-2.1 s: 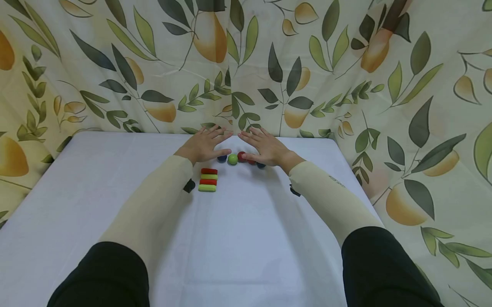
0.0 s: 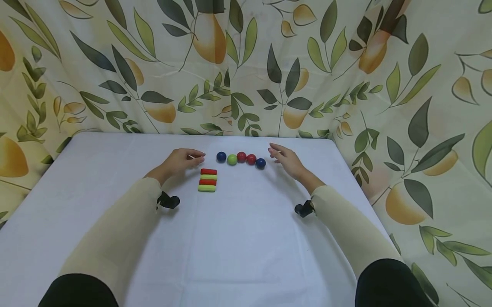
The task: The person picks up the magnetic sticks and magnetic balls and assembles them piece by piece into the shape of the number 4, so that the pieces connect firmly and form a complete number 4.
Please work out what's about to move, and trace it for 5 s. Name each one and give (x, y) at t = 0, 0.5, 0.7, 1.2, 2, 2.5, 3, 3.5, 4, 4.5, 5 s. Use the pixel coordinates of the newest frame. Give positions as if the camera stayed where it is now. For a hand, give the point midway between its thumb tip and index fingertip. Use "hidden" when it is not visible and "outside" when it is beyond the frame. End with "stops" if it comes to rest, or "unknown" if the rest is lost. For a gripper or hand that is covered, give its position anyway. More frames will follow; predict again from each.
dark blue magnetic ball: (261, 164) (261, 164) (261, 164) (260, 163) (260, 163) (260, 163) (262, 164) (260, 168) (254, 174) (252, 176) (249, 177)
left hand: (213, 158) (214, 163) (215, 166) (215, 169) (214, 170) (215, 170) (214, 169) (211, 168) (213, 169) (214, 169) (220, 172)
right hand: (277, 146) (275, 154) (274, 156) (272, 160) (269, 161) (269, 163) (270, 163) (269, 167) (264, 173) (261, 175) (259, 177)

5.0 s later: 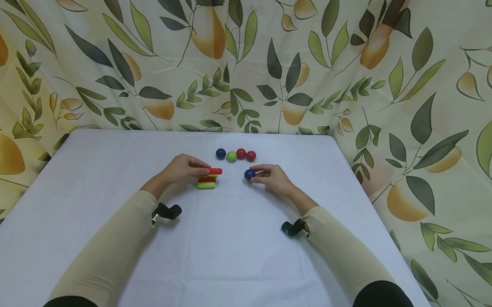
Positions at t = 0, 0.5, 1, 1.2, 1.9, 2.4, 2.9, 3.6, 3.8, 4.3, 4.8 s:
dark blue magnetic ball: (249, 175) (246, 177) (243, 176) (242, 176) (240, 177) (240, 178) (239, 178) (238, 181) (236, 182) (234, 185) (234, 186)
red magnetic stick: (214, 171) (218, 175) (222, 176) (224, 176) (226, 177) (227, 177) (227, 175) (228, 173) (228, 173) stops
left hand: (219, 170) (223, 173) (227, 174) (227, 175) (230, 175) (231, 176) (232, 172) (233, 167) (235, 165) (240, 165) (241, 167)
right hand: (259, 174) (257, 176) (254, 176) (253, 176) (251, 176) (250, 177) (250, 178) (248, 182) (247, 183) (245, 186) (244, 186)

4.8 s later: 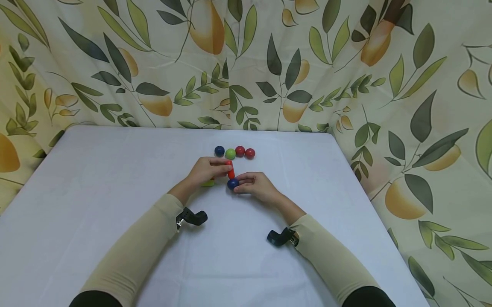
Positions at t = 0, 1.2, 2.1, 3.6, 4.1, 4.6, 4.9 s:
dark blue magnetic ball: (233, 184) (234, 186) (244, 209) (246, 207) stops
red magnetic stick: (231, 170) (232, 171) (243, 194) stops
left hand: (240, 165) (242, 166) (253, 188) stops
right hand: (243, 184) (259, 163) (260, 150) (263, 157) stops

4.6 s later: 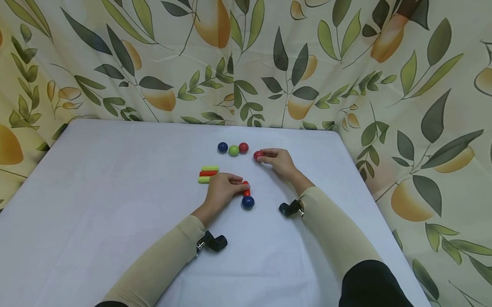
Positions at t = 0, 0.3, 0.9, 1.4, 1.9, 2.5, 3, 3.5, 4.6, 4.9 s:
dark blue magnetic ball: (248, 202) (248, 202) (248, 202) (247, 202) (242, 199) (241, 197) (241, 196) (242, 195) (240, 188) (241, 185)
red magnetic stick: (246, 189) (246, 189) (246, 189) (248, 189) (247, 187) (248, 186) (248, 185) (250, 186) (254, 186) (256, 184)
red magnetic ball: (258, 156) (258, 156) (259, 156) (259, 159) (260, 164) (260, 171) (259, 175) (259, 177) (268, 183) (270, 183)
left hand: (255, 183) (253, 186) (258, 200) (257, 201) (252, 198) (251, 196) (251, 195) (250, 194) (248, 187) (250, 185)
right hand: (267, 155) (267, 155) (268, 155) (268, 157) (269, 162) (270, 169) (269, 174) (269, 176) (278, 183) (280, 183)

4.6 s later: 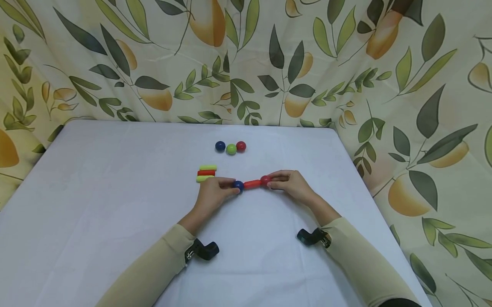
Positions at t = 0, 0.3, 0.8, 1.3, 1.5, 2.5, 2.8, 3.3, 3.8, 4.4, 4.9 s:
dark blue magnetic ball: (238, 187) (239, 183) (241, 176) (240, 174) (240, 174) (237, 179) stops
red magnetic stick: (252, 184) (254, 183) (255, 176) (253, 174) (254, 174) (251, 179) stops
left hand: (246, 186) (247, 183) (249, 176) (248, 172) (248, 173) (246, 177) (244, 176) (217, 159) (216, 165) (216, 164) (215, 159)

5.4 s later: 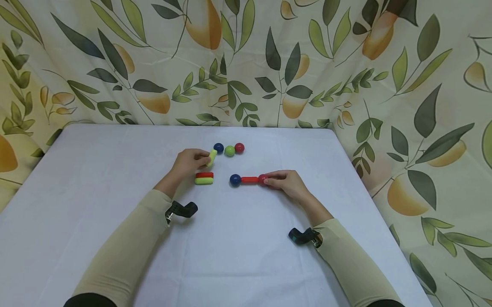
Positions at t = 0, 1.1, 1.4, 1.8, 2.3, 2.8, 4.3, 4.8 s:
yellow-green magnetic stick: (212, 158) (236, 165) (236, 166) (235, 166) (234, 168) (235, 169) (230, 172) (230, 171)
left hand: (219, 157) (244, 166) (244, 166) (243, 168) (243, 175) (243, 177) (239, 180) (239, 180)

